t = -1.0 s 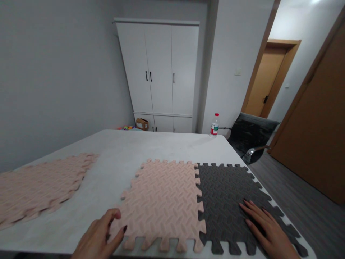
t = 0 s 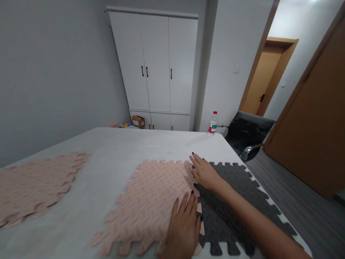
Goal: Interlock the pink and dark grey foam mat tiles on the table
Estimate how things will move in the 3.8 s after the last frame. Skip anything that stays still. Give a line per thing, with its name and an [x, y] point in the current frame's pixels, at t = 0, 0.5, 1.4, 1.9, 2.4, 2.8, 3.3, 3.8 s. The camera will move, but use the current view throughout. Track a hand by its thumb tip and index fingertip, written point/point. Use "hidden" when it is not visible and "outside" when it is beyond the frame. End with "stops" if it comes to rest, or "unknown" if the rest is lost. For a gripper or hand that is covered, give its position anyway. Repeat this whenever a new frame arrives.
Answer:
pink foam mat tile: [35, 183] [35, 183] [35, 183] [35, 183] [110, 127] [210, 144] [212, 150] [212, 149]
left hand: [201, 216]/[200, 198] [200, 212]/[199, 195] [183, 240]/[191, 219] unknown
right hand: [192, 172]/[191, 159] [183, 171]/[186, 161] [185, 176]/[185, 166] [213, 173]/[209, 166] [227, 154]/[222, 153] [244, 146]/[236, 148] [239, 158]/[240, 162] [239, 159]/[241, 162]

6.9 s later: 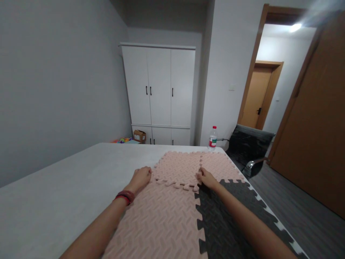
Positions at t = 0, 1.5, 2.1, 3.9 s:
pink foam mat tile: [178, 168] [173, 162] stops
left hand: [155, 173]/[152, 172] [164, 178]/[162, 170] [180, 161]/[178, 156] unknown
right hand: [197, 173]/[198, 169] [172, 176]/[176, 165] [234, 175]/[235, 169] [234, 175]/[235, 168]

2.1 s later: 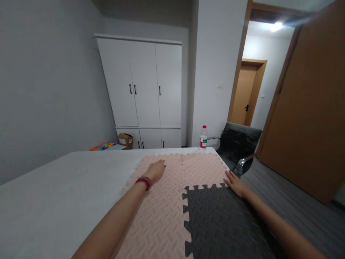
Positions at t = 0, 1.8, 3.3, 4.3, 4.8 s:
dark grey foam mat tile: [226, 221] [226, 221] [226, 221] [236, 228] [203, 183]
pink foam mat tile: [204, 168] [204, 168] [204, 168] [204, 168] [164, 134]
right hand: [226, 179]/[228, 171] [226, 179]/[227, 171] outside outside/[291, 244] [232, 212]/[224, 188]

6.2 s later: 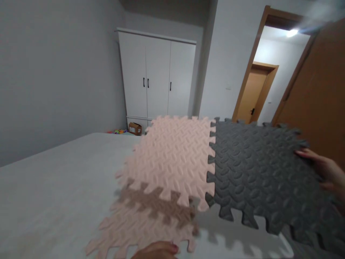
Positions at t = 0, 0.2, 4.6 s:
dark grey foam mat tile: [261, 169] [239, 196] [131, 190]
pink foam mat tile: [175, 155] [160, 195] hidden
right hand: [297, 152]/[290, 148] [252, 168]/[248, 160] [244, 222]/[237, 211]

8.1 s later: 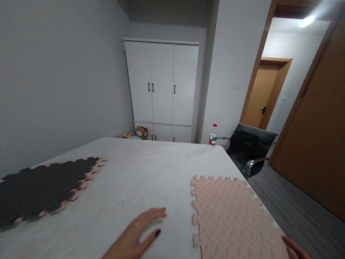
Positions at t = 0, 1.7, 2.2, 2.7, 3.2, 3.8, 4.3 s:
dark grey foam mat tile: [46, 186] hidden hidden [156, 215] stops

